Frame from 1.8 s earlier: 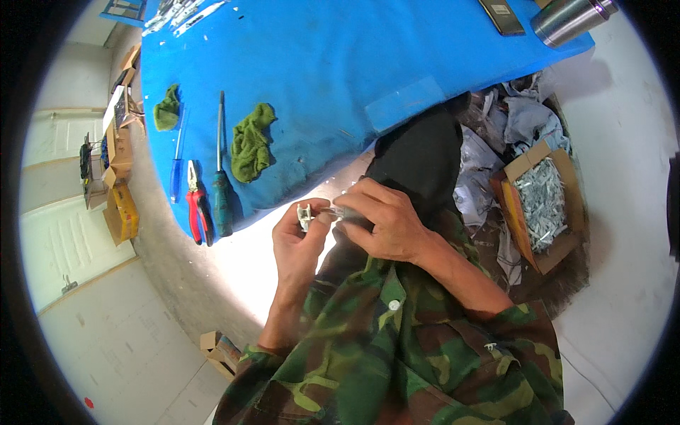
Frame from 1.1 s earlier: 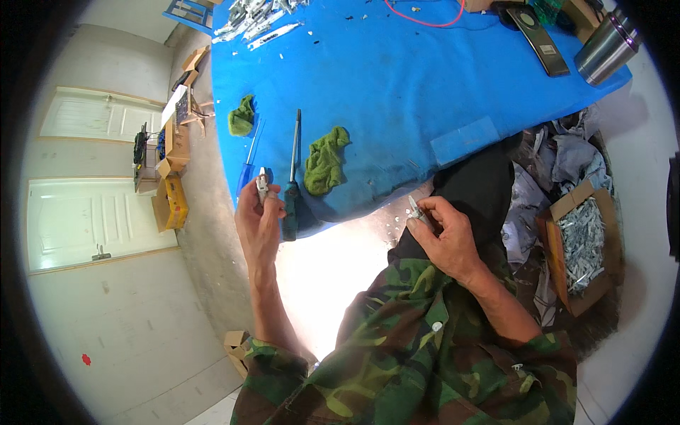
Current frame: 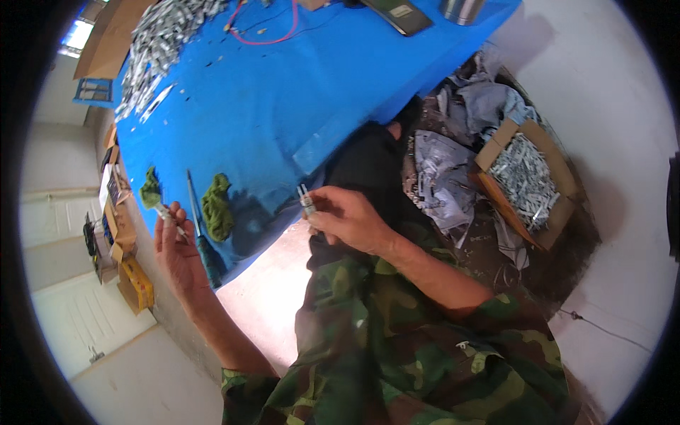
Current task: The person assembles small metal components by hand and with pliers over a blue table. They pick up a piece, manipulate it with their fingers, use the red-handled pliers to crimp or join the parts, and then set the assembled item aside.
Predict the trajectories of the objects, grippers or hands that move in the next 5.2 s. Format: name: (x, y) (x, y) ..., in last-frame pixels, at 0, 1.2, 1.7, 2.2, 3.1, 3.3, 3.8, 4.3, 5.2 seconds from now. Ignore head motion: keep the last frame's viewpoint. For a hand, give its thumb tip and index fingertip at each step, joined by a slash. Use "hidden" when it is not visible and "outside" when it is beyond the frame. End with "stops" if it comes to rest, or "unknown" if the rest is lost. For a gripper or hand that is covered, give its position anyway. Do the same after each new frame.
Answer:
red-handled pliers: hidden (189, 260) (184, 274) (270, 255) (286, 253) stops
small metal motor with shaft: (308, 205) (320, 203) (318, 210) (322, 213) (314, 215) (312, 213) (312, 217) stops
left hand: (166, 222)/(165, 207) (204, 276)/(186, 270) (191, 287)/(192, 279) (270, 282)/(283, 257) (294, 278)/(273, 248) (294, 278)/(272, 247) (293, 278)/(272, 249) (292, 279)/(272, 252) (289, 272)/(273, 248)
right hand: (309, 216)/(303, 206) (328, 198)/(312, 190) (324, 206)/(306, 198) (327, 213)/(310, 201) (314, 228)/(307, 209) (313, 227)/(308, 207) (314, 229)/(308, 211) stops

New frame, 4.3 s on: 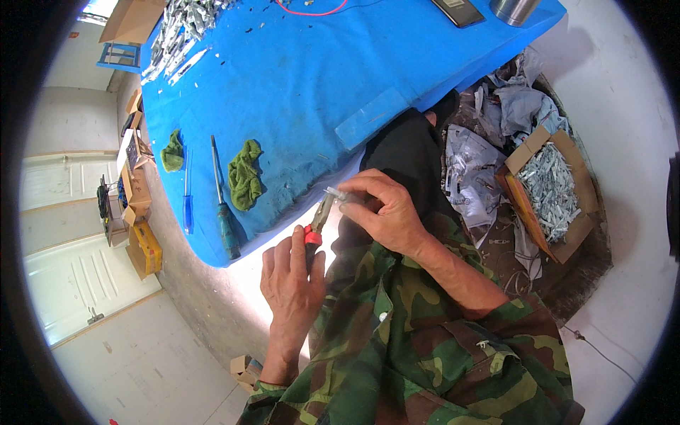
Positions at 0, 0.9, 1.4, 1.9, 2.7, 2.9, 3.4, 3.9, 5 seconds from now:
red-handled pliers: (313, 233) (312, 229) (314, 231) (317, 240) (329, 244) (365, 260) (316, 240) (316, 236) (317, 246)
left hand: (314, 257)/(298, 227) (312, 250)/(298, 223) (316, 253)/(302, 227) (322, 255)/(314, 239) (347, 264)/(347, 259) (378, 284)/(379, 273) (320, 257)/(310, 233) (321, 255)/(307, 225) (320, 260)/(313, 235)
right hand: (345, 207)/(341, 190) (344, 205)/(342, 190) (348, 208)/(343, 191) (347, 215)/(344, 196) (350, 212)/(340, 196) (347, 207)/(334, 200) (364, 191)/(345, 183) (358, 197)/(340, 198) (345, 206)/(335, 202)

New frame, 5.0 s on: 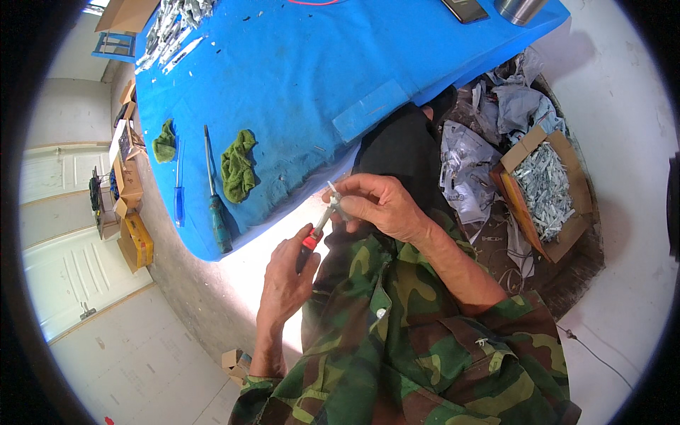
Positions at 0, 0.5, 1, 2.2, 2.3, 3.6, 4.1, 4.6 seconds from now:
red-handled pliers: (311, 240) (304, 239) (311, 243) (302, 248) (302, 247) (302, 230) stops
left hand: (313, 254)/(307, 228) (309, 254)/(305, 233) (316, 258)/(313, 238) (306, 261)/(302, 247) (305, 260)/(301, 246) (295, 250)/(286, 218) stops
right hand: (341, 199)/(330, 195) (339, 209)/(335, 192) (334, 215)/(335, 191) stops

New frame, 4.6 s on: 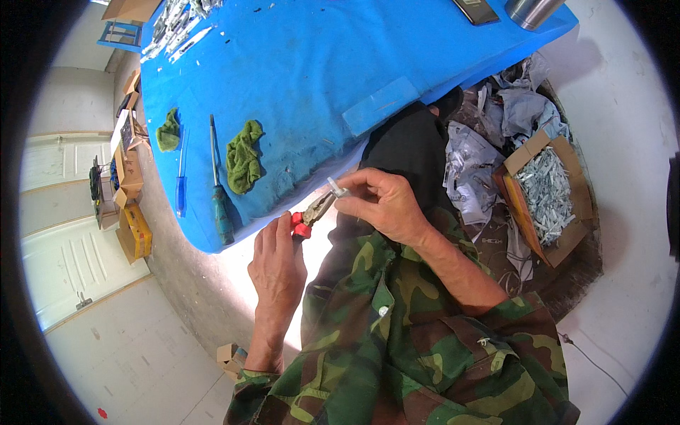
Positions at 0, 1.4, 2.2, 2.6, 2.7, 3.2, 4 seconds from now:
red-handled pliers: (302, 223) (307, 224) (303, 224) (228, 218) (206, 213) (199, 205) (209, 212)
small metal motor with shaft: (341, 191) (338, 187) (344, 184) (354, 187) (357, 185) (353, 184) (341, 191)
left hand: (294, 243)/(286, 213) (300, 244)/(290, 216) (300, 238)/(294, 220) (238, 226)/(230, 218) (215, 222)/(208, 218) (202, 217)/(187, 209) (318, 215)/(312, 203)
right hand: (338, 205)/(340, 188) (344, 196)/(341, 188) (347, 191)/(346, 184) (360, 185)/(353, 176) (362, 184)/(353, 175) (357, 186)/(353, 174) (341, 200)/(342, 182)

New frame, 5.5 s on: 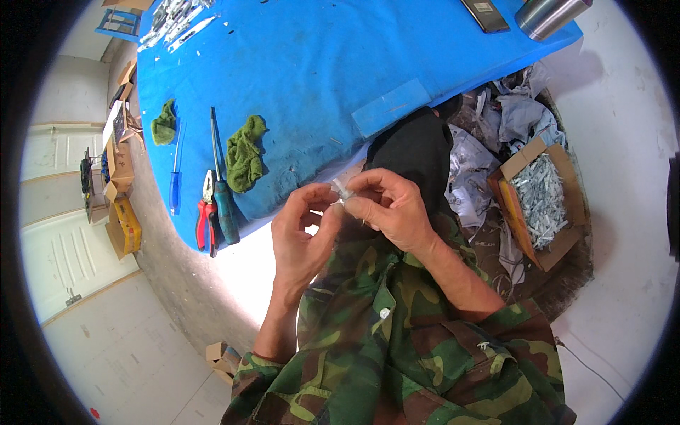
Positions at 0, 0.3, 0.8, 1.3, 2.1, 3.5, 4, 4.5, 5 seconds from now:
small metal motor with shaft: (345, 194) (343, 198) (343, 199) (344, 199) (341, 197) (366, 182) (418, 133) (403, 127) (406, 145)
left hand: (335, 206)/(328, 191) (339, 211)/(333, 194) (337, 209)/(334, 202) (338, 208)/(332, 205) (336, 205)/(331, 205) (328, 190)/(325, 182) (289, 159)/(284, 155) (292, 155)/(287, 152) (293, 155)/(288, 152)
right hand: (350, 205)/(349, 189) (349, 208)/(348, 196) (348, 207)/(348, 196) (348, 206)/(350, 199) (347, 204)/(347, 198) (369, 189)/(371, 174) (406, 126)/(410, 113) (402, 125)/(404, 113) (408, 139)/(408, 129)

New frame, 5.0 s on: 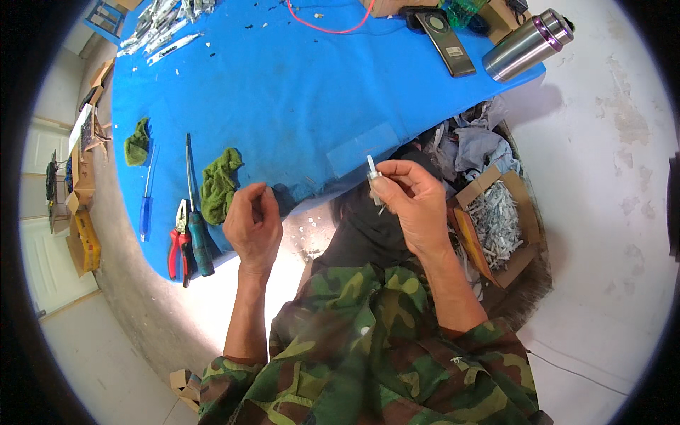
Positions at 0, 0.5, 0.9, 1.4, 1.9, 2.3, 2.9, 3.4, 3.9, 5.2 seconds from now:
small metal motor with shaft: (375, 185) (374, 201) (363, 201) (349, 218) (346, 223) (346, 227) (350, 213) (352, 212) (351, 213) (354, 207)
left hand: (266, 189)/(262, 187) (265, 189)/(261, 186) (268, 192)/(263, 185) (334, 214)/(334, 196) (335, 213)/(335, 212) (332, 218)/(334, 215) (333, 209)/(330, 200) (342, 220)/(341, 214) (338, 222)/(337, 215) (344, 214)/(339, 211)
right hand: (378, 181)/(377, 170) (385, 190)/(371, 180) (364, 207)/(359, 188) (358, 224)/(348, 210) (355, 227)/(346, 212) (354, 231)/(346, 218) (362, 220)/(355, 207) (358, 220)/(357, 205) (356, 220)/(357, 206) (358, 213)/(358, 196)

